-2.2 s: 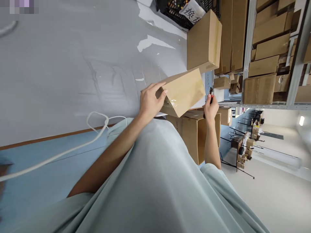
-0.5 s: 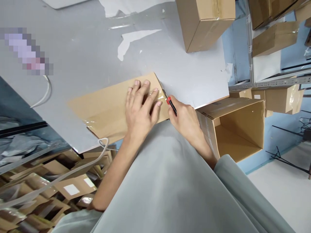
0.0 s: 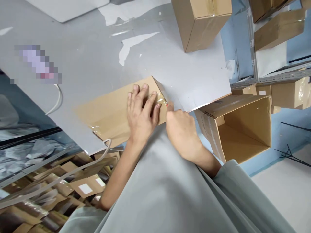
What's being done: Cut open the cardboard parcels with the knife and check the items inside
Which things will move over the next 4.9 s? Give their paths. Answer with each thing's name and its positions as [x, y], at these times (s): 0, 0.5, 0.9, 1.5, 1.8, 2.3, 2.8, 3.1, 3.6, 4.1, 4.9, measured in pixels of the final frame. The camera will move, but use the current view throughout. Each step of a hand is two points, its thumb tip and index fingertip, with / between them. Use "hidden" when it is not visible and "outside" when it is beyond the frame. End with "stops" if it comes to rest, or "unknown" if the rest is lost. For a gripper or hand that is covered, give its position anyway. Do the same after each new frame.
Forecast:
long brown cardboard parcel: [124, 111] [127, 112] [129, 112] [126, 112] [125, 113] [128, 114] [114, 128] [120, 115] [130, 107] [122, 115] [122, 114]
red and black utility knife: [171, 109] [172, 112] [172, 114] [169, 108] [177, 107] [189, 106] [169, 101] [175, 98] [178, 91] [112, 119] [117, 117]
left hand: [158, 104]/[158, 92] [162, 109]/[158, 95] [158, 106]/[155, 94] [161, 107]/[156, 94] [160, 107]/[156, 93] [140, 110]/[133, 95] [70, 134]/[45, 130] [71, 134]/[79, 128] [97, 120]/[101, 108] [118, 127]/[109, 111] [121, 126]/[109, 110]

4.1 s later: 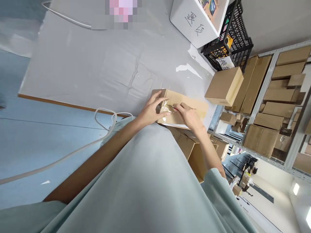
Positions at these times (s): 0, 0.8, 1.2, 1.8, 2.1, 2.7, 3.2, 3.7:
long brown cardboard parcel: [180, 109] [178, 108] [181, 109] [185, 110] [181, 108] [177, 107] [173, 104] [189, 109]
red and black utility knife: [176, 107] [183, 110] [195, 114] [198, 116] [207, 119] [202, 120] [193, 121] [209, 117]
left hand: [170, 113]/[168, 98] [170, 113]/[168, 98] [168, 112]/[167, 97] [177, 103]/[173, 89] [178, 100]/[173, 88] [176, 99]/[170, 86] [163, 88]/[145, 77] [173, 95]/[170, 89]
right hand: [175, 110]/[172, 106] [176, 110]/[171, 106] [191, 112]/[184, 110] [195, 114]/[188, 112] [205, 117]/[199, 116] [201, 118]/[198, 116] [197, 115]/[192, 114] [210, 118]/[207, 114]

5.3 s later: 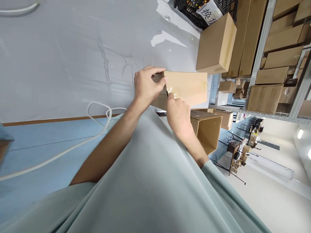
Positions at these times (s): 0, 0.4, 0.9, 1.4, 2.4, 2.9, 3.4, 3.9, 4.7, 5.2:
long brown cardboard parcel: [181, 89] [181, 89] [179, 88] [179, 86] [193, 88] [191, 89] [191, 89] [191, 88] [190, 86] [192, 89]
red and black utility knife: hidden [178, 112] [184, 108] [182, 102] [204, 102] [198, 100] [196, 99] [197, 100] [195, 97] [196, 98]
left hand: [166, 79]/[167, 71] [171, 87]/[165, 69] [158, 80]/[159, 65] [156, 96]/[156, 99] [191, 92]/[191, 86] [206, 86]/[203, 78] [205, 85]/[202, 77] [203, 85]/[199, 77] [199, 86]/[199, 78] [200, 89]/[200, 82]

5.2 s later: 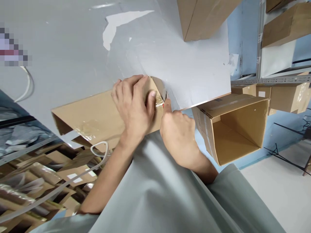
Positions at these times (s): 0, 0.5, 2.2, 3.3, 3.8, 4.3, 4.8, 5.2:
long brown cardboard parcel: [111, 115] [113, 112] [100, 106] [95, 104] [100, 112] [99, 105] [98, 83] [82, 86]
red and black utility knife: [164, 106] [172, 120] hidden [190, 91] stops
green product box with pink bottle picture: hidden hidden hidden hidden [135, 98] [144, 92] [17, 82] hidden
left hand: [155, 93]/[152, 76] [154, 89]/[147, 75] [42, 108]/[65, 103] [87, 152]/[97, 153] [95, 144]/[94, 136] [142, 102]/[143, 87] [21, 115]/outside unknown
right hand: [166, 116]/[164, 100] [176, 128]/[174, 116] [137, 93]/[149, 90] [113, 84]/[113, 36] [140, 78]/[136, 71] [143, 78]/[141, 78] [143, 43]/[151, 37] unknown

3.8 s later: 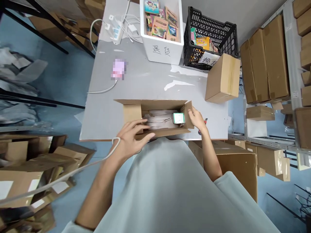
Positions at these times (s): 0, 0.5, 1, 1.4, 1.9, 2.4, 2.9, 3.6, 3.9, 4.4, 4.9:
long brown cardboard parcel: [158, 118] [159, 115] [172, 106] [167, 104] stops
green product box with pink bottle picture: [178, 118] [180, 117] [170, 99] [152, 92] [161, 88] [161, 88] [148, 89] [140, 102] [162, 109] [178, 100] [200, 101]
left hand: [151, 134]/[150, 129] [175, 123]/[179, 115] [157, 107]/[156, 93] [130, 105]/[140, 96] [151, 117]/[132, 94] [157, 117]/[157, 100] [157, 122]/[138, 99] [144, 131]/[128, 109] [143, 134]/[142, 112] [171, 128]/[157, 110] [188, 124]/[175, 112]
right hand: [189, 110]/[185, 107] [189, 110]/[185, 110] [200, 99]/[199, 97] [192, 89]/[190, 76] [181, 72]/[185, 59] [177, 61]/[175, 44] [144, 66]/[179, 41] [153, 99]/[190, 74] [175, 97]/[193, 78] [199, 90]/[205, 69] [214, 89]/[214, 74]

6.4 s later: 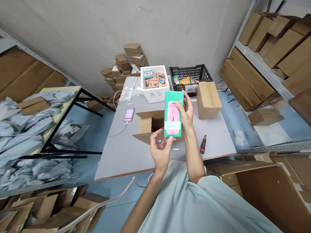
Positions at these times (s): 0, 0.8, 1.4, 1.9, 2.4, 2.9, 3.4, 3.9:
green product box with pink bottle picture: [173, 114] [174, 115] [168, 121] [162, 120] [161, 150] [177, 112] [201, 116] [198, 116]
left hand: [170, 135]/[161, 130] [174, 136]/[162, 129] [163, 137]/[171, 133] [159, 129]/[163, 128] [159, 122]/[161, 125] [153, 129]/[153, 115] [204, 131]/[199, 115] [193, 120]/[190, 122]
right hand: [176, 101]/[180, 89] [183, 102]/[177, 104] [177, 103]/[175, 97] [155, 126]/[162, 113] [161, 185]/[161, 185] [197, 109]/[196, 107] unknown

